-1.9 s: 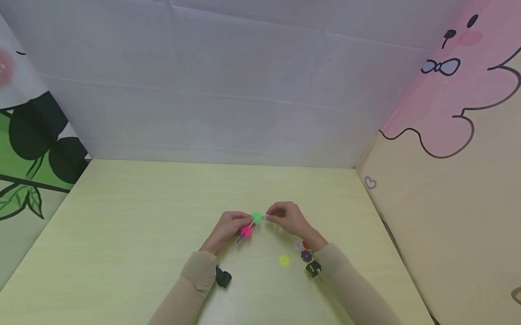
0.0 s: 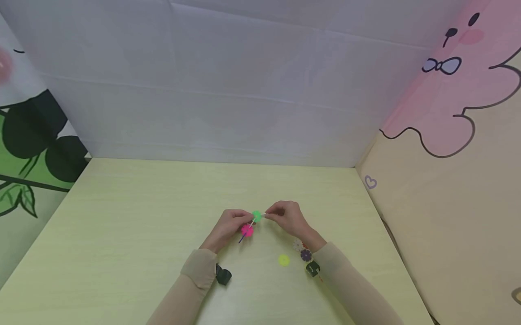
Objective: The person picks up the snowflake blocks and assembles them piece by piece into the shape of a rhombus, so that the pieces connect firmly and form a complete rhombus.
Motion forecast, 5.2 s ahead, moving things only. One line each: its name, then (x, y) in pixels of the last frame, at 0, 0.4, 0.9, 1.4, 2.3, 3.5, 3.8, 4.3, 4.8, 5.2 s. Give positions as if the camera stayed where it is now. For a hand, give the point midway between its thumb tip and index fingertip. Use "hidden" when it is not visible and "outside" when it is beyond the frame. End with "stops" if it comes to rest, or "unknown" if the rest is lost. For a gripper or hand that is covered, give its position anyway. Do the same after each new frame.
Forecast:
right hand: (258, 215) (257, 216) (257, 215) (256, 215) (255, 217) (256, 215) (256, 215) (268, 216) (288, 224) (291, 229)

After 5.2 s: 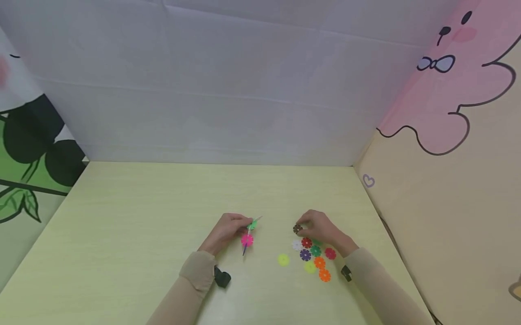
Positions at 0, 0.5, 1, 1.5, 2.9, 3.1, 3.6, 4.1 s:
brown snowflake block: (297, 228) (299, 228) (289, 221) (271, 215) (265, 215) stops
right hand: (289, 229) (290, 229) (282, 219) (266, 213) (259, 213) stops

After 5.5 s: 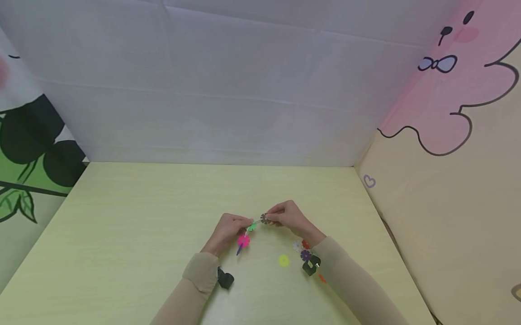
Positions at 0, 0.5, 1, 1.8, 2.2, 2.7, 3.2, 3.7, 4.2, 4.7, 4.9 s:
bright green snowflake block: hidden hidden hidden hidden hidden hidden (319, 240) (319, 239) (319, 238) (316, 232) (308, 225)
right hand: (259, 216) (258, 215) (256, 214) (256, 215) (255, 215) (259, 212) (290, 223) (308, 237) (311, 239) (309, 229) (302, 221)

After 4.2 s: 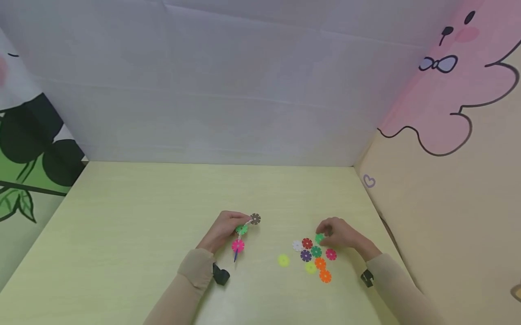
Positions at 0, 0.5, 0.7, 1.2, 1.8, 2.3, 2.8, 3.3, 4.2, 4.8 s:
bright green snowflake block: (319, 237) (316, 231) (308, 224) (281, 214) (267, 215) (265, 215) (263, 215) (262, 215) stops
right hand: (310, 238) (309, 229) (302, 221) (277, 212) (262, 213) (259, 214) (258, 214) (256, 214) stops

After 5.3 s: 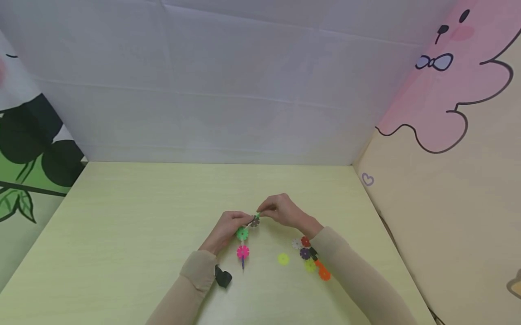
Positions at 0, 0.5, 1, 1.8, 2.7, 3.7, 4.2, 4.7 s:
red snowflake block: (305, 241) (305, 241) (305, 241) (305, 241) (301, 236) (287, 216) (266, 208) (262, 207)
right hand: (252, 213) (254, 211) (273, 218) (296, 236) (294, 236) (280, 213) (262, 205) (257, 204)

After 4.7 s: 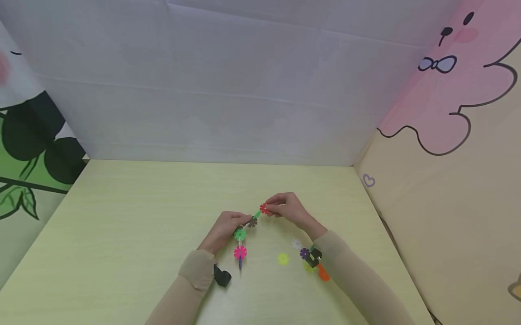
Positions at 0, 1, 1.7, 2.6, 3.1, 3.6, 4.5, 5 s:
right hand: (259, 205) (256, 208) (256, 206) (255, 207) (255, 208) (255, 208) (278, 227) (288, 241)

